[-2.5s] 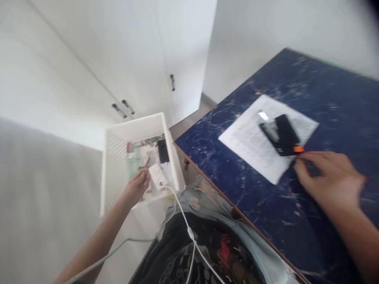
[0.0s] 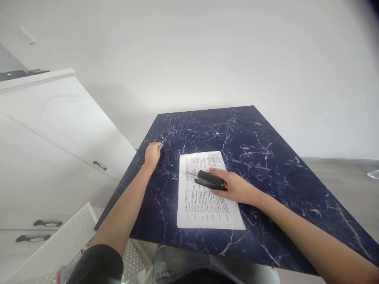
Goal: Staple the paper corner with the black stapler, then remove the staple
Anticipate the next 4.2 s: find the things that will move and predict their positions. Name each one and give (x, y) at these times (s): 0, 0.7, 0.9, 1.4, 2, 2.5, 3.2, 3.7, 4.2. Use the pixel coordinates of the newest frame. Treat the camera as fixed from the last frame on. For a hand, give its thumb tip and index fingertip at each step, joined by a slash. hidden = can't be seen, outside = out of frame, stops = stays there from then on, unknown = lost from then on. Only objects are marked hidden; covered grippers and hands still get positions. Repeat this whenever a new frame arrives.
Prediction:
black stapler with orange button: (212, 181) (214, 171) (243, 150) (236, 154) (227, 163) (226, 165) (224, 170) (224, 170) (226, 174)
small strip of staples: hidden hidden hidden hidden (195, 155) (195, 160) (195, 170) (194, 172) hidden
left hand: (160, 147)/(163, 145) (159, 147)/(162, 144) (159, 146)/(161, 143) (161, 141)/(165, 137) (196, 159)/(200, 152) (198, 162)/(200, 159) (204, 170)/(206, 168) (204, 171)/(208, 170) (201, 178)/(206, 172)
right hand: (215, 190)/(205, 174) (216, 174)/(217, 171) (241, 153)/(241, 152) (237, 155)/(239, 155) (227, 167)/(226, 161) (227, 168)/(224, 160) (225, 172)/(220, 165) (226, 172)/(221, 165) (226, 178)/(221, 170)

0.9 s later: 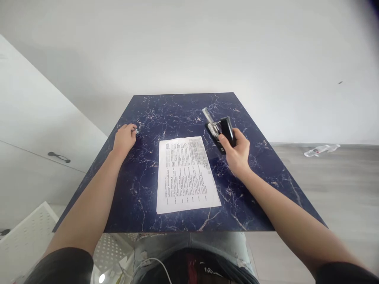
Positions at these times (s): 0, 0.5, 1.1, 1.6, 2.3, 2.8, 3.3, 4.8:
black stapler with orange button: (222, 134) (216, 138) (207, 148) (206, 150) (204, 154) (204, 154) (205, 158) (223, 139)
small strip of staples: hidden hidden (175, 140) (175, 145) (175, 156) (174, 158) hidden hidden
left hand: (135, 132)/(138, 129) (136, 125)/(141, 121) (175, 145)/(179, 136) (178, 148)/(180, 144) (184, 156)/(187, 153) (184, 156)/(188, 155) (181, 163)/(186, 158) (166, 146)/(164, 143)
right hand: (220, 137)/(220, 136) (217, 139)/(218, 139) (206, 151)/(206, 146) (207, 153)/(204, 145) (205, 157)/(200, 150) (206, 156)/(201, 149) (206, 162)/(201, 155) (224, 140)/(223, 131)

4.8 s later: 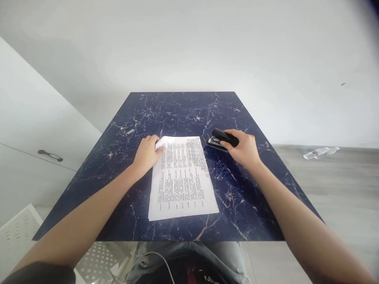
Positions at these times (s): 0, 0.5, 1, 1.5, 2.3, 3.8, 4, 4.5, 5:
black stapler with orange button: (223, 140) (225, 141) (222, 148) (215, 152) (205, 153) (216, 147) (219, 146) (225, 146) (197, 154)
printed white paper sheets: (182, 176) (184, 175) (182, 169) (182, 167) (181, 163) (184, 165) (186, 168) (190, 167) (190, 164)
left hand: (163, 147)/(160, 143) (171, 149)/(168, 126) (168, 144)/(173, 139) (170, 143)/(174, 139) (172, 144)/(176, 140) (172, 147)/(175, 141) (172, 149)/(174, 143) (181, 166)/(184, 152) (180, 175)/(185, 148)
right hand: (224, 141)/(223, 132) (224, 143)/(221, 130) (220, 148)/(214, 140) (213, 154)/(204, 148) (206, 157)/(197, 149) (216, 148)/(207, 142) (217, 147)/(210, 141) (229, 150)/(228, 145) (199, 157)/(195, 144)

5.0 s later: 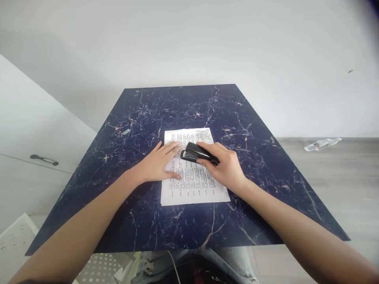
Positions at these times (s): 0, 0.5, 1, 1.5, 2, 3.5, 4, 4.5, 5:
black stapler with orange button: (199, 155) (195, 161) stops
small strip of staples: hidden hidden hidden hidden hidden hidden (232, 127) (237, 118) (237, 118)
left hand: (182, 178)/(185, 147) (181, 178)/(184, 147) (178, 175)/(184, 142) (177, 176)/(185, 143) (172, 157)/(179, 134) (189, 174)/(199, 169) (145, 132)/(147, 126) (129, 136)/(133, 132) (131, 135)/(135, 133)
right hand: (202, 158)/(197, 144) (196, 166)/(189, 150) (214, 162)/(201, 155) (213, 162)/(201, 157) (199, 167)/(193, 158) (197, 178)/(191, 167) (233, 129)/(234, 130) (238, 126)/(235, 120) (233, 127)/(226, 127)

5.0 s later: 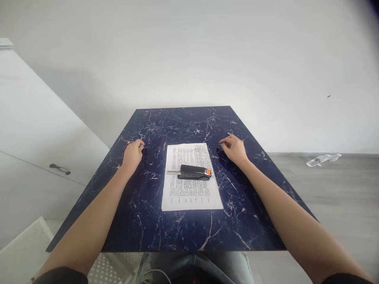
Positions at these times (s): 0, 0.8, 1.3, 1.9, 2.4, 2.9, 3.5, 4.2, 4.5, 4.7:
black stapler with orange button: (195, 172) (195, 172) (193, 167) (193, 169) (193, 168) (189, 172) (202, 158) (225, 161) stops
printed white paper sheets: (190, 177) (190, 177) (190, 177) (190, 177) (190, 177) (190, 177) (190, 177) (191, 167) stops
left hand: (140, 149)/(143, 147) (166, 154)/(170, 153) (177, 167)/(181, 164) (180, 172)/(182, 170) (175, 174)/(181, 168) (177, 169)/(182, 167) (170, 160)/(166, 157) (170, 163)/(171, 156) (172, 163)/(170, 155) (173, 166)/(172, 156)
right hand: (225, 144)/(221, 144) (201, 157)/(197, 152) (194, 171)/(196, 169) (193, 173)/(193, 170) (194, 173)/(194, 169) (192, 178)/(190, 173) (200, 160)/(197, 152) (223, 166)/(219, 161) stops

